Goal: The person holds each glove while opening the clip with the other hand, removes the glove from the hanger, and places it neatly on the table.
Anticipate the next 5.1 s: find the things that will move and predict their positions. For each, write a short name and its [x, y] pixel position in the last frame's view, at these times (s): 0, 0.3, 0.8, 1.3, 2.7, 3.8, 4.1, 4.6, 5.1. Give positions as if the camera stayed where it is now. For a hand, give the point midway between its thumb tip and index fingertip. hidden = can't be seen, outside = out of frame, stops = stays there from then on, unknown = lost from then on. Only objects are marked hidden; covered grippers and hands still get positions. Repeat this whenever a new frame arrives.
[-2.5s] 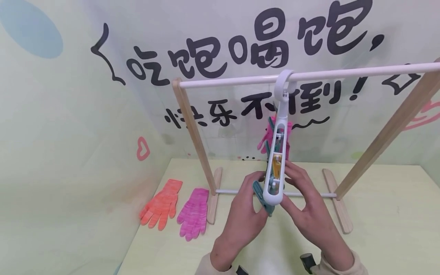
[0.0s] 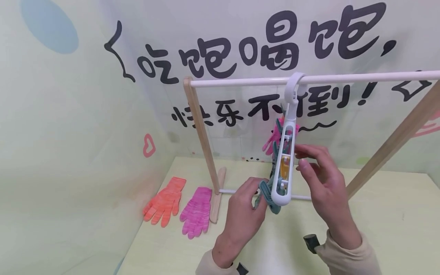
teal knit glove: hidden [271, 194] [288, 194] [289, 195] [281, 205] [272, 205] [267, 205] [258, 212] [251, 217]
left hand: [264, 187] [266, 190] [268, 191] [270, 193] [269, 200] [259, 205] [255, 203] [253, 199] [246, 205]
right hand: [291, 155] [288, 151] [284, 149] [281, 147] [279, 147] [283, 155] [287, 162] [290, 177] [295, 176]

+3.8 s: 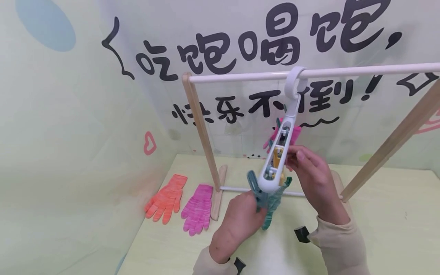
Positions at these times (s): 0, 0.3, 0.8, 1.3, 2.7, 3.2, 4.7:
teal knit glove: [273, 203] [268, 202] [259, 210] [252, 215] [233, 222] stops
left hand: [260, 203] [255, 201] [253, 197] [247, 202] [224, 211] [221, 214] [232, 213]
right hand: [283, 152] [288, 159] [291, 174] [296, 174] [296, 175] [293, 177] [285, 180]

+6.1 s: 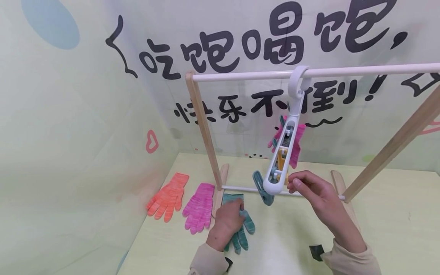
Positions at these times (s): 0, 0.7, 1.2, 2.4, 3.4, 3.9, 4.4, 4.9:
teal knit glove: [238, 223] [240, 221] [240, 220] [232, 214] stops
black and gray striped glove: hidden hidden hidden hidden hidden [275, 164] [280, 175] [285, 187]
left hand: [238, 213] [240, 211] [241, 209] [265, 164] [270, 173] [268, 173] [272, 176] [275, 175]
right hand: [284, 182] [283, 183] [286, 181] [288, 180] [290, 178] [294, 167] [290, 137] [286, 129]

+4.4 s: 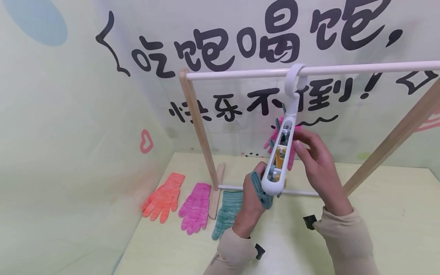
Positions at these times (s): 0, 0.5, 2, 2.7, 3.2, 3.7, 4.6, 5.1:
black and gray striped glove: [276, 175] [282, 187] [287, 171] [282, 197] [285, 196] [286, 197] [286, 196] [285, 200]
left hand: [269, 176] [271, 175] [270, 179] [269, 182] [273, 182] [276, 182] [278, 183] [276, 186]
right hand: [287, 137] [282, 129] [285, 125] [287, 127] [291, 131] [298, 151] [304, 169] [302, 172]

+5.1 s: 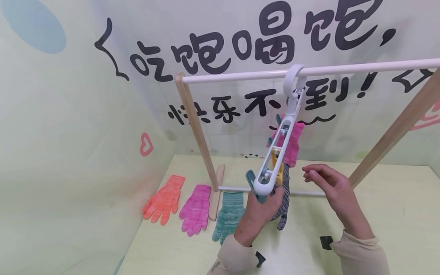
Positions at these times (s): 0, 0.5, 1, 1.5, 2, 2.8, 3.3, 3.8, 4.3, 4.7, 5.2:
black and gray striped glove: [283, 199] [286, 204] [285, 207] [284, 215] [288, 223] [287, 223] [285, 228] [282, 228] stops
left hand: [274, 186] [276, 193] [278, 196] [277, 204] [280, 212] [271, 222] [264, 227] [258, 228] [256, 226] [258, 225] [257, 217]
right hand: [299, 171] [303, 172] [302, 172] [303, 172] [299, 172] [296, 174] [295, 175] [291, 176] stops

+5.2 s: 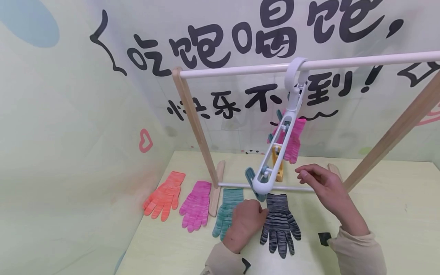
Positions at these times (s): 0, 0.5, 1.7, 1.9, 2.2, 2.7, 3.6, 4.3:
bright pink knit glove: [293, 140] [293, 140] [293, 140] [293, 140] [293, 140] [292, 141] [292, 148] [291, 157]
left hand: [257, 214] [257, 200] [258, 196] [256, 198] [253, 186] [251, 160] [254, 140] [273, 127]
right hand: [292, 173] [294, 171] [291, 141] [290, 142] [294, 138] [292, 138] [285, 143] [283, 152]

